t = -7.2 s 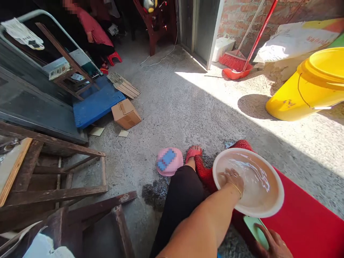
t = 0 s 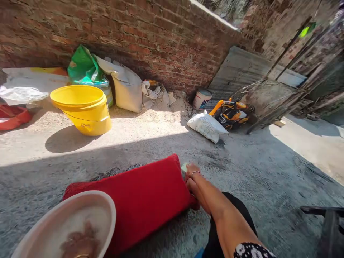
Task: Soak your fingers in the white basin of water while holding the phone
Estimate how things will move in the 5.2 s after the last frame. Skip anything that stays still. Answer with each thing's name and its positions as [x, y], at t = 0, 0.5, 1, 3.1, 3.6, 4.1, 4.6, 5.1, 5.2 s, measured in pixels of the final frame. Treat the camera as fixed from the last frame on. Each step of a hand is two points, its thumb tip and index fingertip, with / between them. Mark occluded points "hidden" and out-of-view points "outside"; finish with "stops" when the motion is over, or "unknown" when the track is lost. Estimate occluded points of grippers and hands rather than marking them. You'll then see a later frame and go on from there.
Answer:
pale green phone-shaped scrub brush: [184, 170] [176, 185] [164, 207] hidden hidden hidden [156, 227] [142, 229] [134, 243]

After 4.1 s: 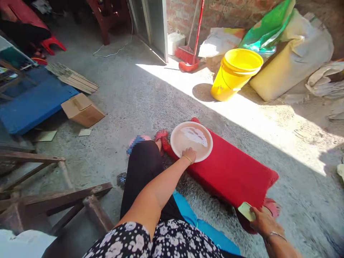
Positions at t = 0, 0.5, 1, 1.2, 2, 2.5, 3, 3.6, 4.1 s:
pale green phone-shaped scrub brush: hidden [216, 184] [213, 174] [203, 173] [226, 164] [245, 166] [272, 188] [216, 139] [289, 197]
left hand: [194, 154]/[195, 155] [201, 159]/[200, 160] unknown

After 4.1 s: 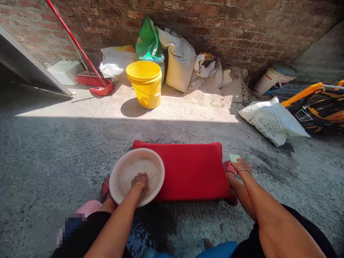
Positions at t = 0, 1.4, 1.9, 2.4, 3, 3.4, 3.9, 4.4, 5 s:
pale green phone-shaped scrub brush: [235, 159] [164, 157] [233, 164] [172, 177] [200, 180] [193, 197] [187, 198] [241, 188] [172, 184]
right hand: [231, 160]/[236, 159] [165, 164]/[165, 157] [232, 168]/[235, 164] [178, 183]/[173, 175] [206, 188]/[201, 178] [201, 206]/[192, 193] [192, 208]/[187, 195] [241, 193]/[241, 185] [175, 194]/[168, 181]

